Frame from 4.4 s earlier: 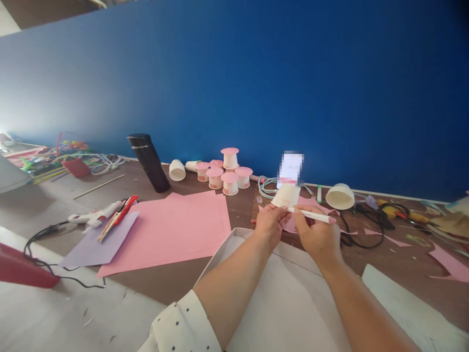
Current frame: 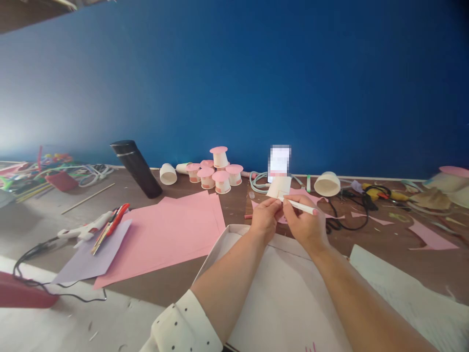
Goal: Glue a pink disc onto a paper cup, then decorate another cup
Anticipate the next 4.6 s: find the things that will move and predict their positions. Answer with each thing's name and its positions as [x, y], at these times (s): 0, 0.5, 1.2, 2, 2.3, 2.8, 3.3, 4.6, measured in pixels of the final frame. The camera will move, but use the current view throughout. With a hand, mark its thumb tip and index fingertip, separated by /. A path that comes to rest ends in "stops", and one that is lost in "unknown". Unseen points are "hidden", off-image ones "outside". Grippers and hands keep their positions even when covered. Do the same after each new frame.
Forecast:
white marker with pink end: [300, 206] [312, 206] [308, 204] [305, 205] [304, 203] [306, 204] [310, 204] [312, 202]
left hand: [284, 199]/[286, 198] [279, 198]/[279, 198] [277, 197]/[277, 198] [284, 198]/[282, 201] [286, 198]/[284, 201] [284, 198]/[282, 201] [275, 197]/[277, 196] [275, 196]/[278, 196]
right hand: [286, 200]/[285, 199] [294, 199]/[294, 192] stops

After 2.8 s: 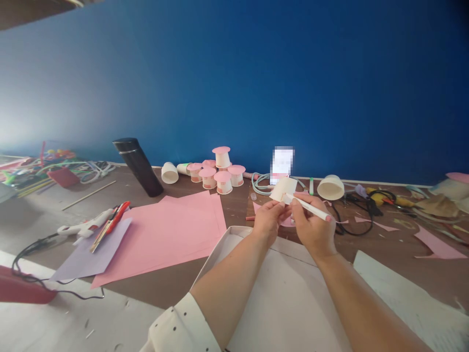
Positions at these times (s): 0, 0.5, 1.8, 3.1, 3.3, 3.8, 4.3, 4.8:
left hand: [287, 201]/[285, 203] [278, 199]/[280, 199] [277, 198]/[280, 199] [280, 199]/[281, 202] stops

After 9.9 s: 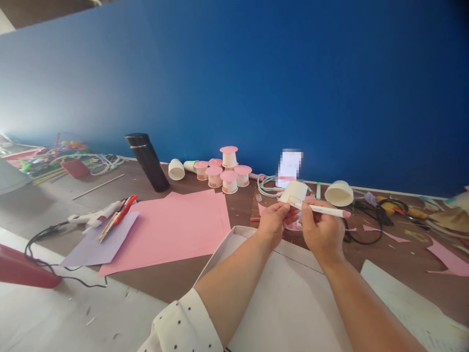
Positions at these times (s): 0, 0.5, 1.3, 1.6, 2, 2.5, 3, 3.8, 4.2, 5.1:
white paper cup: [294, 194] [294, 194] [291, 193] [292, 193] [293, 193] [293, 194] [293, 194] [293, 194] [293, 194] [285, 188]
left hand: [293, 201]/[293, 206] [294, 203]/[294, 207] [287, 201]/[289, 205] [288, 200]/[289, 205] [289, 201]/[291, 205] [288, 201]/[290, 205] [288, 201]/[290, 205] [288, 203]/[290, 205] [288, 202]/[290, 205] [283, 196]/[284, 199]

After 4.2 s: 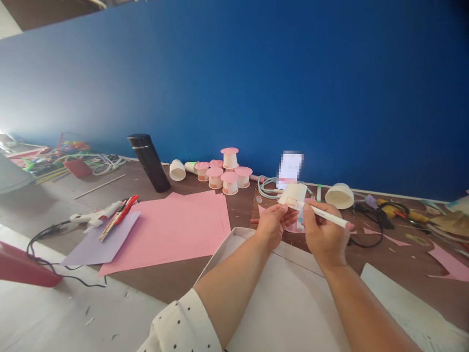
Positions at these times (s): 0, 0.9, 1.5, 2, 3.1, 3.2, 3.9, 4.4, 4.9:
white paper cup: [293, 196] [286, 190] [290, 191] [289, 191] [292, 191] stops
white marker with pink end: [328, 216] [323, 217] [322, 217] [318, 215] stops
left hand: [288, 204]/[290, 207] [283, 198]/[284, 200] [288, 198]/[287, 202] [289, 199]/[288, 202] [292, 200]/[291, 203] [293, 200]/[292, 203] [295, 200]/[291, 205] stops

